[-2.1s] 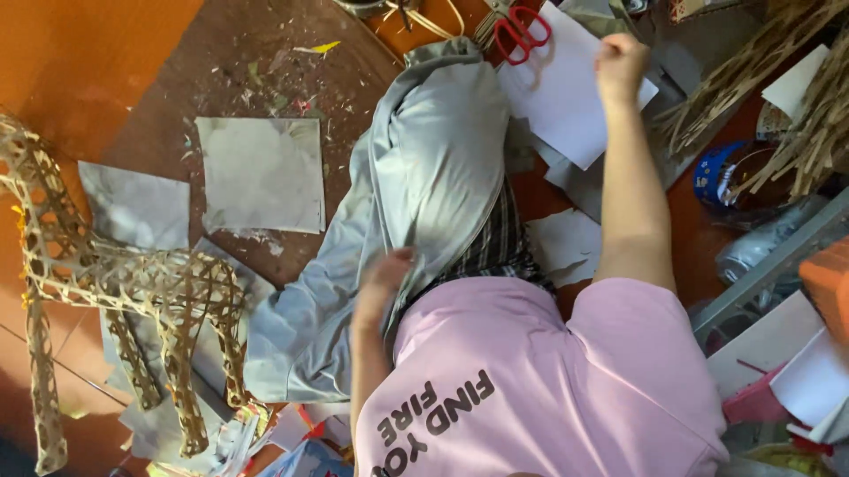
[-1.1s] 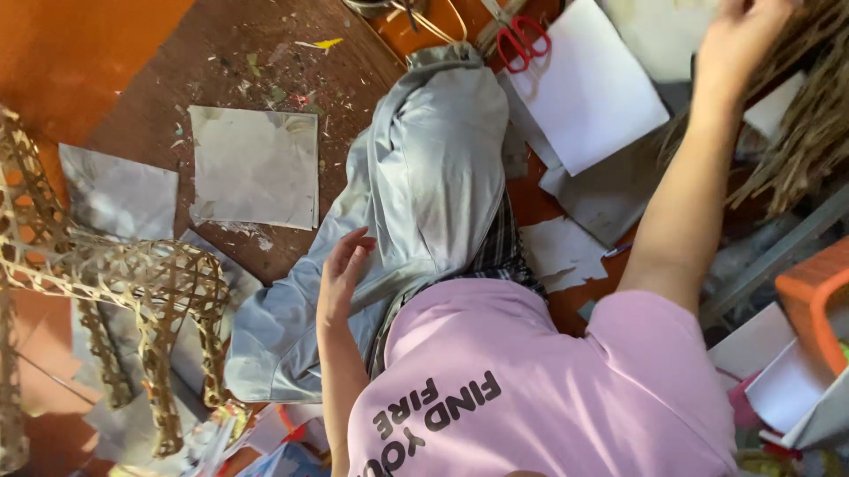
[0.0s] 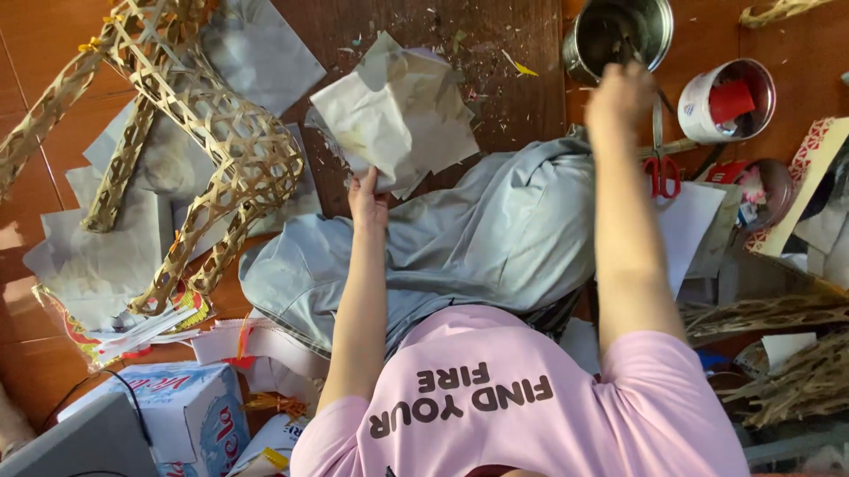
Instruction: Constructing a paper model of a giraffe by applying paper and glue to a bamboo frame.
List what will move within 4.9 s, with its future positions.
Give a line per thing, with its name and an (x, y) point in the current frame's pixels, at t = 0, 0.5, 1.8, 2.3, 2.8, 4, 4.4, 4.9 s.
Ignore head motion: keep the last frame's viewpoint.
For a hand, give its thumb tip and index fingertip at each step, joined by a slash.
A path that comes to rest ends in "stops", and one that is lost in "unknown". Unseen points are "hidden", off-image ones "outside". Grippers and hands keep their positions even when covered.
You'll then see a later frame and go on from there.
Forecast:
grey paper sheet: (391, 119) (390, 125) (403, 145) (403, 138) (399, 139) (408, 131) (412, 137) (417, 138)
thin glue brush: (626, 56) (589, 55) (439, 193) (420, 173) (425, 97) (600, 43) (476, 98) (368, 155)
left hand: (371, 168)/(364, 161) (373, 174)/(368, 169) (383, 184)/(382, 178) (382, 182)/(381, 175) (376, 184)/(374, 178) (381, 183)/(380, 176) (387, 186)/(388, 180) (388, 188)/(395, 182)
right hand: (602, 80)/(614, 64) (594, 99)/(590, 85) (481, 222)/(468, 210) (466, 197)/(454, 183) (449, 123)/(443, 110) (588, 90)/(578, 83) (517, 140)/(504, 135) (421, 178)/(400, 165)

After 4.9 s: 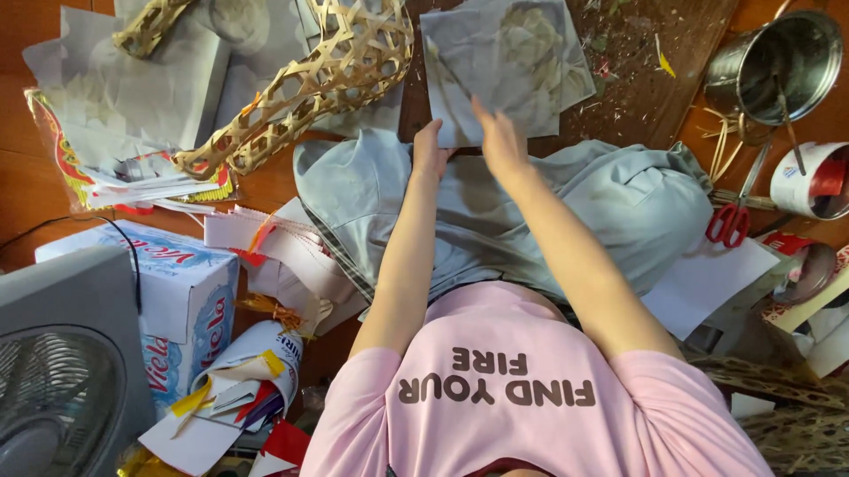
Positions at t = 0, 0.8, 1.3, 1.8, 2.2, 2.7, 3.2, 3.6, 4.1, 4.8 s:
woven bamboo giraffe frame: (352, 40) (352, 40) (352, 40) (352, 40) (352, 40) (352, 40) (352, 40) (352, 40) (352, 40) outside
grey paper sheet: (491, 73) (491, 74) (490, 71) (492, 71) (489, 70) (496, 60) (497, 61) (492, 57) (563, 79) (683, 90)
thin glue brush: (452, 74) (472, 69) (526, 90) (574, 100) (630, 42) (745, 68) (748, 78) (749, 117) stops
left hand: (437, 117)/(445, 114) (435, 110)/(443, 106) (436, 108)/(442, 105) (435, 106)/(441, 101) (433, 104)/(439, 97) (442, 100)/(446, 91) (446, 103)/(453, 95) (475, 80)/(485, 77) (416, 57)/(409, 37) outside
right hand: (490, 123)/(473, 99) (505, 116)/(492, 88) (538, 152)/(535, 123) (579, 159)/(568, 135) (611, 91)/(619, 72) (706, 124)/(725, 91) (722, 115)/(728, 95) (526, 140)/(503, 142) (642, 89)/(612, 44) (758, 126)/(741, 70)

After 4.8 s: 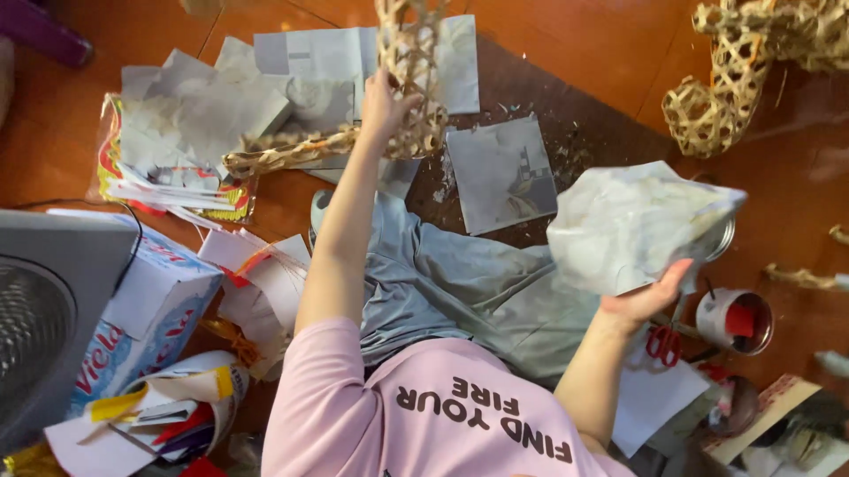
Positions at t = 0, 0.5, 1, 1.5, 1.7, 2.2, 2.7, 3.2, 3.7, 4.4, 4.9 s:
woven bamboo giraffe frame: (409, 80) (489, 208) (473, 205) (492, 202) (477, 192) (464, 182) (460, 179) (465, 208) (472, 203) (463, 203) (475, 218)
grey paper sheet: (637, 228) (703, 258) (578, 209) (554, 215) (545, 221) (524, 217) (521, 241) (511, 244) (528, 245) (539, 251) (521, 234)
grey paper sheet: hidden hidden hidden (566, 214) (564, 216) (557, 204) (620, 247) (665, 366) (675, 385) stops
left hand: (419, 99)/(394, 80) (441, 219)/(440, 209) (433, 227)/(437, 217) (486, 209)/(488, 172) (486, 205)/(490, 193) (474, 203)/(478, 194) (476, 197)/(480, 185) (478, 187)/(480, 178) (492, 205)/(490, 177) (490, 210)/(489, 176) (486, 198)/(477, 169)
right hand: (690, 262)/(676, 222) (686, 289)/(684, 248) (542, 272)/(534, 239) (511, 298)/(504, 244) (515, 305)/(517, 246) (570, 239)/(583, 237) (623, 252)/(614, 232) (701, 384)/(712, 387) (605, 273)/(585, 279) (611, 248)/(621, 256) (521, 266)/(544, 213)

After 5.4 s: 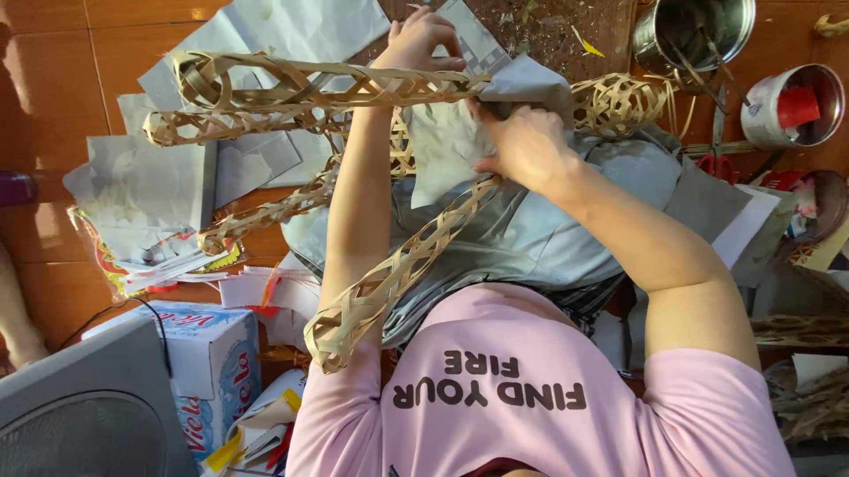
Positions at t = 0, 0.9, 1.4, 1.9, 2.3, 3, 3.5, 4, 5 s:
woven bamboo giraffe frame: (398, 143) (392, 138) (387, 118) (393, 102) (396, 126) (403, 123) (408, 119) (409, 114) (395, 125)
grey paper sheet: (464, 133) (484, 118) (474, 111) (488, 87) (474, 75) (483, 71) (479, 71) (471, 73) (512, 137)
left hand: (461, 69)/(450, 62) (473, 124)/(468, 93) (458, 77)/(463, 73) (455, 43)/(459, 37) (461, 158)/(464, 113) (474, 147)/(464, 108) (475, 140)/(483, 111) (514, 167)/(506, 129) (510, 120)/(513, 80)
right hand: (478, 169)/(467, 100) (483, 165)/(485, 99) (475, 148)/(479, 82) (511, 45)/outside (506, 23)/outside (509, 20)/outside (511, 18)/outside (511, 16)/outside (568, 83)/(576, 58)

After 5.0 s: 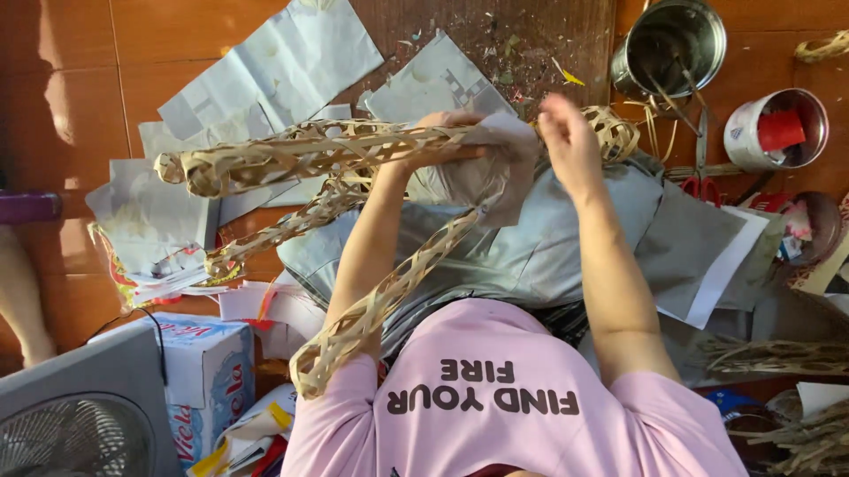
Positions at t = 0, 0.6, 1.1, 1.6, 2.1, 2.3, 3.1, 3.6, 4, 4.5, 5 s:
woven bamboo giraffe frame: (378, 159) (380, 157) (358, 167) (361, 157) (366, 125) (355, 122) (282, 43) (255, 108) (206, 37) (240, 68) (435, 53)
grey paper sheet: (488, 170) (487, 162) (458, 170) (456, 171) (420, 95) (373, 83) (219, 42) (231, 92) (124, 51) (261, 57) (398, 64)
left hand: (484, 154)/(487, 118) (490, 157)/(466, 140) (488, 148)/(473, 139) (482, 148)/(482, 108) (385, 27)/(405, 14) (295, 6)/outside (181, 21)/outside (219, 117)/(235, 84) (274, 139)/(295, 126) (310, 153)/(316, 141) (261, 177)/(266, 171)
right hand: (535, 121)/(542, 98) (510, 94)/(520, 95) (510, 139)/(508, 121) (495, 100)/(471, 121) (422, 168)/(419, 95) (409, 190)/(421, 120) (439, 166)/(439, 121) (440, 241)/(425, 225) (333, 144)/(334, 124) (467, 185)/(456, 183) (496, 185)/(497, 191)

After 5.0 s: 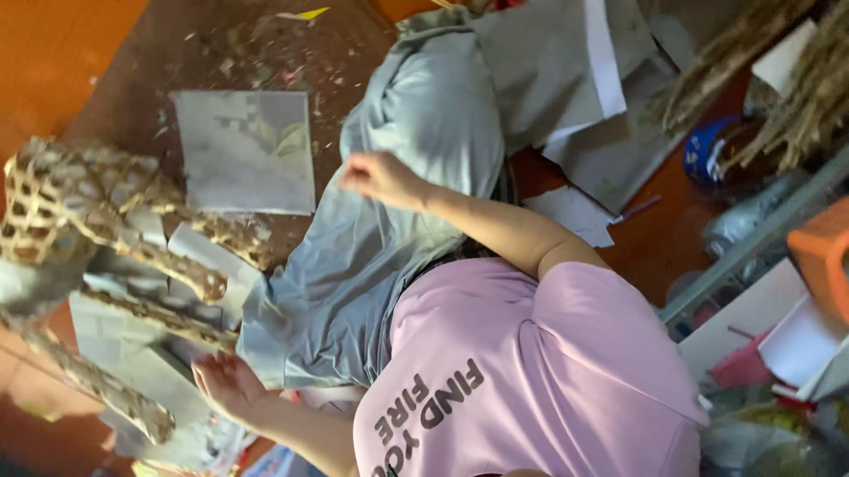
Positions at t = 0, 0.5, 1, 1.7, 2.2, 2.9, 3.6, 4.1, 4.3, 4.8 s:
white paper sheet: (604, 64) (569, 63) outside (531, 51) (531, 51) (510, 88) (300, 311) (240, 310) (239, 314) (234, 307)
left hand: (196, 370)/(194, 361) (226, 365)/(227, 366) (316, 275)/(311, 249) (349, 190)/(362, 171) (346, 217)/(356, 203) (351, 217)/(359, 200) (365, 245)/(361, 231) (247, 312)/(276, 260) (296, 310)/(286, 260) (309, 256)/(303, 242)
right hand: (342, 185)/(349, 185) (584, 73)/(617, 50) (531, 58)/(533, 41) outside outside (479, 171)/(490, 156) (405, 257)/(399, 255) (357, 169)/(342, 157) (354, 173)/(340, 165) (327, 195)/(289, 142)

